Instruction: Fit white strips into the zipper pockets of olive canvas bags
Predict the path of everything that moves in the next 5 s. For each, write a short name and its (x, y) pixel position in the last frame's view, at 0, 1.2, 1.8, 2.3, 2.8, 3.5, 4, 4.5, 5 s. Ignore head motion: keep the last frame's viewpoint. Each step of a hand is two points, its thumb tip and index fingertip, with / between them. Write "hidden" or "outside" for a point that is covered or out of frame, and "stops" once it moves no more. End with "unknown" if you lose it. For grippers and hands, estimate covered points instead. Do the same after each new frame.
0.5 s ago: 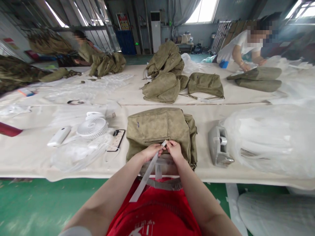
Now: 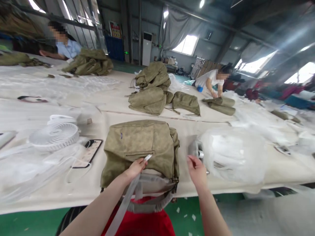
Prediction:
long white strip: (131, 188) (130, 190) (129, 192) (127, 194) (126, 195) (127, 192) stops
left hand: (148, 160)/(146, 165) (148, 159)/(146, 164) (147, 160)/(145, 165) (146, 162)/(145, 167) (145, 158)/(143, 165) (142, 159)/(141, 166) (141, 159)/(141, 166) (143, 158)/(142, 166) (143, 156)/(140, 166)
right hand: (187, 160)/(186, 158) (203, 185)/(203, 190) (148, 158)/(147, 163) (145, 163)/(146, 168) (145, 164)/(144, 167) (145, 164)/(144, 169) (143, 160)/(142, 165) (142, 160)/(142, 167) (149, 157)/(145, 169)

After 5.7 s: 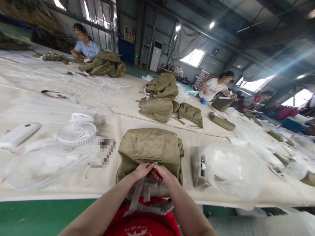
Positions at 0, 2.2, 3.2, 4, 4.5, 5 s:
large olive canvas bag: (150, 156) (155, 156) (156, 156) (157, 157) (156, 156) (154, 156)
long white strip: (138, 190) (145, 189) (155, 174) (145, 190) (139, 190) (140, 190)
right hand: (153, 166)/(154, 173) (151, 164)/(152, 169) (158, 167)/(157, 173) (165, 165)/(153, 171) (159, 163)/(157, 169) (180, 163)/(176, 164)

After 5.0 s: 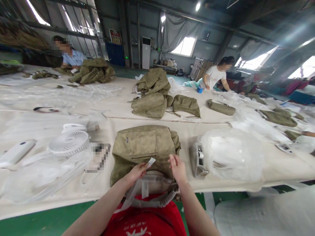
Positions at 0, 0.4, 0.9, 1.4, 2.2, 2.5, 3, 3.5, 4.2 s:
long white strip: (134, 188) (139, 182) (137, 183) (134, 187) (134, 189) (134, 189) (138, 185) (150, 165) (151, 165)
left hand: (151, 164)/(151, 169) (155, 165)/(152, 169) (154, 162)/(152, 167) (154, 162)/(151, 168) (152, 164)/(150, 168) (153, 161)/(151, 167) (152, 162)/(150, 169) (149, 165)/(149, 167) (147, 169)/(149, 165)
right hand: (173, 156)/(170, 157) (206, 166)/(204, 169) (209, 176)/(208, 179) (213, 184)/(213, 188) (152, 163)/(153, 169) (154, 165)/(153, 170) (150, 166)/(149, 168) unknown

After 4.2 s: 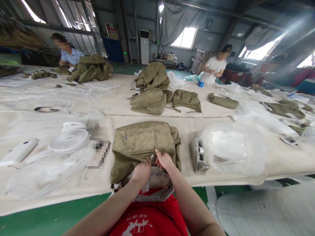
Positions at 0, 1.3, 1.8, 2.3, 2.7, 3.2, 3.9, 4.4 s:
long white strip: (151, 161) (135, 183) (131, 185) (143, 184) (143, 182) (134, 180) (137, 189) (139, 179)
left hand: (146, 165)/(148, 161) (149, 166)/(150, 168) (134, 165)/(141, 171) unknown
right hand: (156, 150)/(156, 163) (149, 159)/(145, 159) (151, 154)/(152, 157) (151, 155)/(152, 159) (154, 156)/(152, 157) (138, 169)/(136, 165) (140, 191)/(143, 192) (141, 181)/(145, 185)

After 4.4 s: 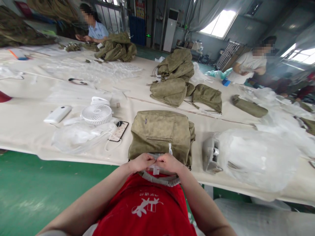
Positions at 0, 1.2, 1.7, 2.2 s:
long white strip: (155, 162) (151, 155) (89, 132) hidden
left hand: (157, 162)/(152, 167) (153, 155)/(148, 159) (93, 133)/(94, 133) (69, 142)/(70, 139)

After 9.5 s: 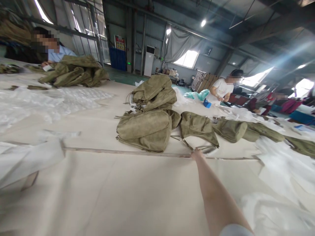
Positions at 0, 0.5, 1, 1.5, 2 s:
olive canvas shoulder bag: (198, 128) (201, 150) outside outside hidden
right hand: (191, 153)/(194, 150) (176, 191)/(176, 193) unknown

